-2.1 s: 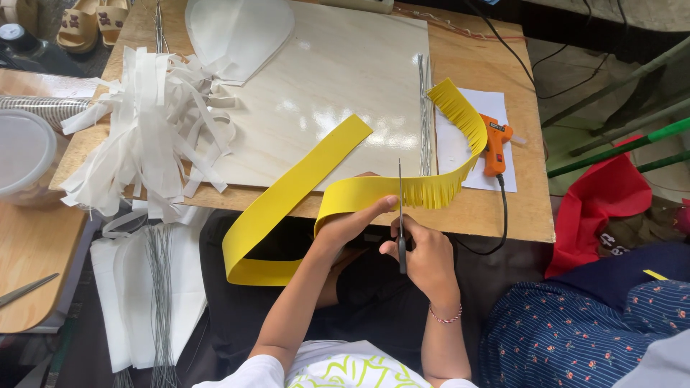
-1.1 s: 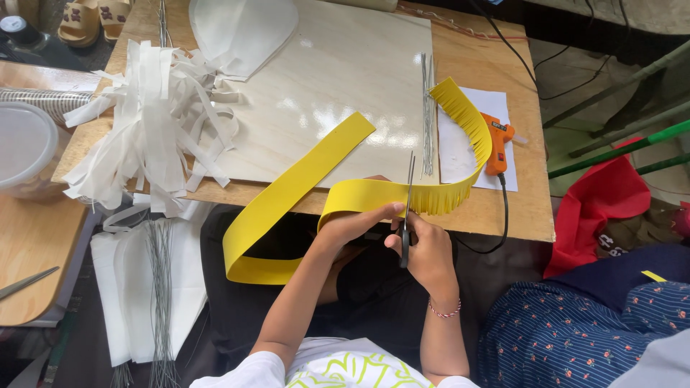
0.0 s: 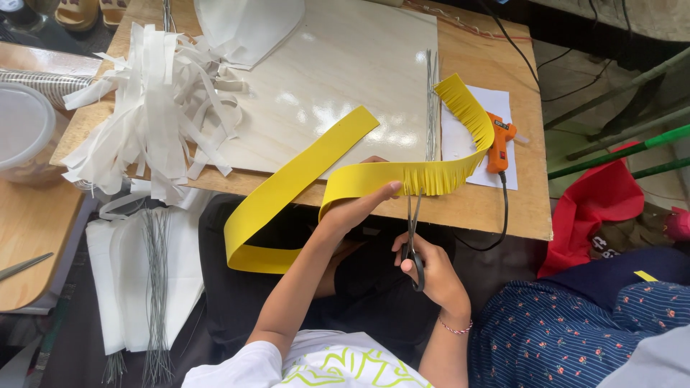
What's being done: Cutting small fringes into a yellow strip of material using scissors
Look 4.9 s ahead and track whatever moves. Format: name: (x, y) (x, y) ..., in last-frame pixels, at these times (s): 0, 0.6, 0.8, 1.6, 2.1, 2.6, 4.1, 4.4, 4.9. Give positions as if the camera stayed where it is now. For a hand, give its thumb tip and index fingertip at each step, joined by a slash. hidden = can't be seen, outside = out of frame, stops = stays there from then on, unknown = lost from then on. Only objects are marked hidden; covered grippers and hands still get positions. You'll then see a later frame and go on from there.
black-handled scissors: (412, 239) (406, 238) (404, 232) (407, 220) (408, 219) (407, 216) (409, 218) (405, 232) (405, 217)
right hand: (398, 261)/(394, 250) (390, 260)/(387, 248) (382, 255)/(386, 243) (380, 243)/(391, 228) (381, 241)/(393, 228) (379, 240)/(396, 233) (382, 242)/(395, 228) (381, 257)/(390, 241) (377, 240)/(394, 228)

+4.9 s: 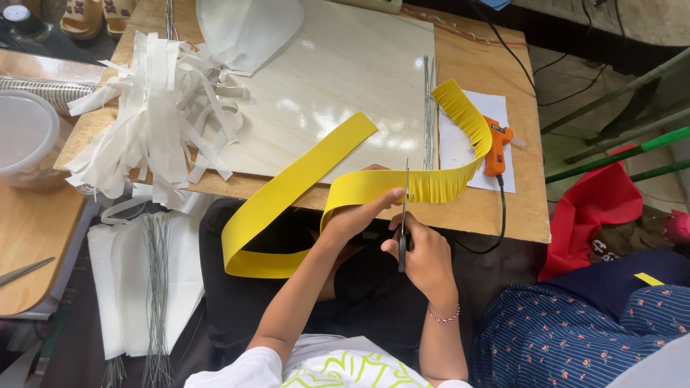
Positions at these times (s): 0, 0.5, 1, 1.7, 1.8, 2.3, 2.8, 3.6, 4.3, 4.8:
black-handled scissors: (403, 219) (402, 213) (402, 215) (406, 214) (407, 214) (408, 211) (409, 208) (419, 238) (408, 228) (406, 226)
right hand: (375, 242)/(393, 230) (376, 235)/(393, 226) (377, 238)/(393, 235) (377, 235)/(395, 234) (378, 234)/(393, 231) (379, 231)/(398, 233) (381, 228)/(399, 231) (410, 263)/(402, 252) (383, 251)/(395, 242) (377, 251)/(393, 237)

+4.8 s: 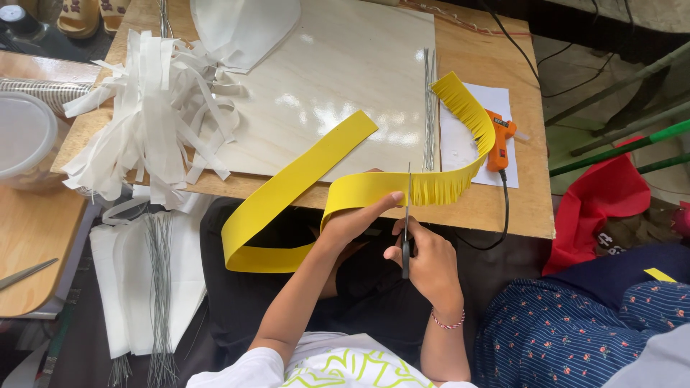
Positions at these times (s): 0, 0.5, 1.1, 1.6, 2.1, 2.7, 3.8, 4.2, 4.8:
left hand: (407, 200)/(395, 187) (405, 202)/(396, 189) (405, 204)/(396, 191) (408, 206)/(397, 192) (413, 212)/(403, 199) (402, 189)/(393, 177) (400, 197)/(392, 181) (401, 201)/(396, 187) (407, 210)/(402, 193)
right hand: (377, 250)/(394, 235) (379, 250)/(394, 236) (382, 242)/(400, 238) (383, 240)/(400, 235) (386, 236)/(403, 234) (378, 252)/(389, 238) (377, 239)/(398, 236) (378, 238)/(400, 233) (381, 235)/(402, 235)

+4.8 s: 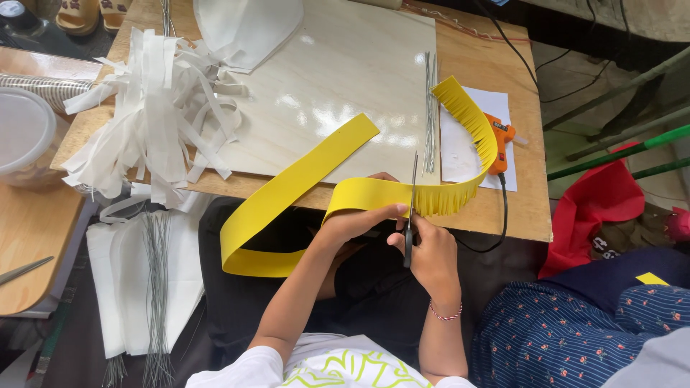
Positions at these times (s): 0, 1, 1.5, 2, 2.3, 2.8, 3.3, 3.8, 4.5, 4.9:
black-handled scissors: (411, 213) (408, 227) (409, 224) (408, 223) (411, 221) (414, 219) (415, 217) (407, 227) stops
left hand: (406, 211)/(401, 194) (407, 201)/(401, 184) (408, 202)/(400, 186) (410, 204)/(399, 188) (412, 208)/(403, 192) (413, 213)/(405, 197) (426, 209)/(412, 199) (406, 196)/(395, 182) (409, 202)/(397, 186) (409, 199)/(398, 187)
right hand: (381, 235)/(401, 235) (382, 253)/(395, 238) (377, 248)/(395, 236) (379, 248)/(400, 240) (379, 246)/(400, 239) (383, 240)/(405, 236) (384, 242)/(403, 238) (378, 254)/(393, 240) stops

